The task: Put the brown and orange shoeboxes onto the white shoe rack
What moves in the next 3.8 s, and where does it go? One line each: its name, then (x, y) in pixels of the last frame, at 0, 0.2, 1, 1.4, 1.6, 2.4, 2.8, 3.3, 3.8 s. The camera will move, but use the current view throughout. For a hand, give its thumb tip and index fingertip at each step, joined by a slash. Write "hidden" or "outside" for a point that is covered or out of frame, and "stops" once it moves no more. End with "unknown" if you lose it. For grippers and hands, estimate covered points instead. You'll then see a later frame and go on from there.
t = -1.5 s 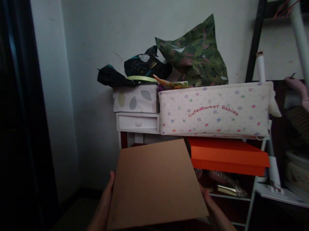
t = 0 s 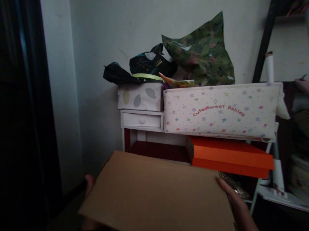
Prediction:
brown cardboard shoebox: (159, 196) (158, 190) (156, 173) (158, 162) (158, 159) (155, 151) (154, 150) stops

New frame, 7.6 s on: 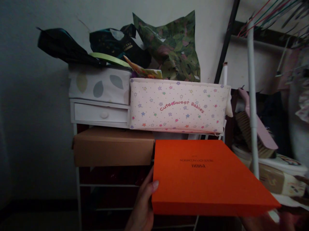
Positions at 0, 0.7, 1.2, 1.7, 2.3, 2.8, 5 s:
orange shoebox: (205, 176) (196, 168) (193, 162) (184, 152) (182, 149) stops
left hand: (156, 180)/(157, 165) (147, 167)/(153, 160) (161, 191)/(153, 175) (171, 201)/(158, 168) (166, 192)/(158, 164) (147, 181)/(151, 177) unknown
right hand: (284, 212)/(247, 192) (228, 190)/(227, 182) (223, 180)/(224, 173) unknown

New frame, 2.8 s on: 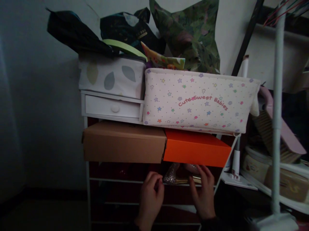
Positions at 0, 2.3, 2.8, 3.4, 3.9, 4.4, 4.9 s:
red shoe: (123, 171) (123, 171) (130, 169) (138, 170) (140, 170) (145, 169) (145, 169)
red shoe: (152, 172) (152, 172) (152, 172) (152, 172) (154, 169) (158, 169) (158, 170)
right hand: (191, 177)/(196, 165) (133, 188)/(132, 175) (133, 180)/(138, 163) (139, 176)/(144, 164) (154, 172)/(160, 163) (157, 173)/(163, 163) (165, 174)/(168, 163)

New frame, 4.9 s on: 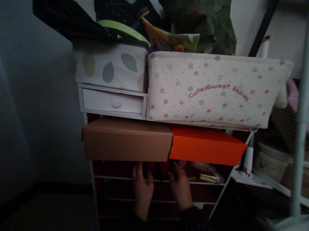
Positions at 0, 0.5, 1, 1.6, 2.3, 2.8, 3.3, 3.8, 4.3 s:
glittery gold high-heeled shoe: (182, 167) (180, 172) (188, 170) (181, 167) (178, 166) stops
glittery gold high-heeled shoe: (208, 173) (208, 173) (208, 173) (208, 173) (208, 173) (210, 172) (208, 172) (207, 172) (196, 170)
left hand: (149, 171)/(144, 162) (177, 187)/(178, 183) (194, 195)/(184, 170) (190, 194)/(180, 169) (189, 193)/(179, 169) (182, 184)/(180, 172) (187, 185)/(187, 179) (192, 190)/(193, 184) (196, 190)/(188, 176)
right hand: (171, 172)/(174, 161) (179, 182)/(183, 165) (187, 168)/(185, 165) (182, 166)/(178, 164) (180, 164)/(176, 162) (201, 167)/(202, 167) (214, 173)/(212, 177) (201, 170)/(202, 169) (192, 169)/(197, 167)

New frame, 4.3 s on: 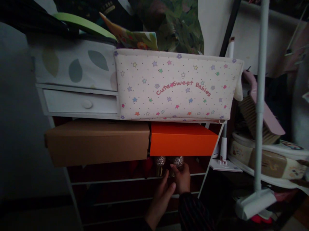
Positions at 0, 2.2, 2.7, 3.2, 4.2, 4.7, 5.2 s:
orange shoebox: (182, 140) (182, 140) (182, 140) (182, 140) (202, 164) hidden hidden
glittery gold high-heeled shoe: (178, 164) (171, 164) stops
left hand: (174, 183)/(169, 171) outside/(123, 157) unknown
right hand: (173, 164)/(179, 161) outside/(213, 160) unknown

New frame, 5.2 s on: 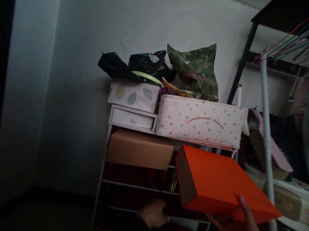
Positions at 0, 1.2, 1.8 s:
left hand: (169, 221)/(167, 207) (165, 207)/(166, 199) (148, 172)/(145, 166)

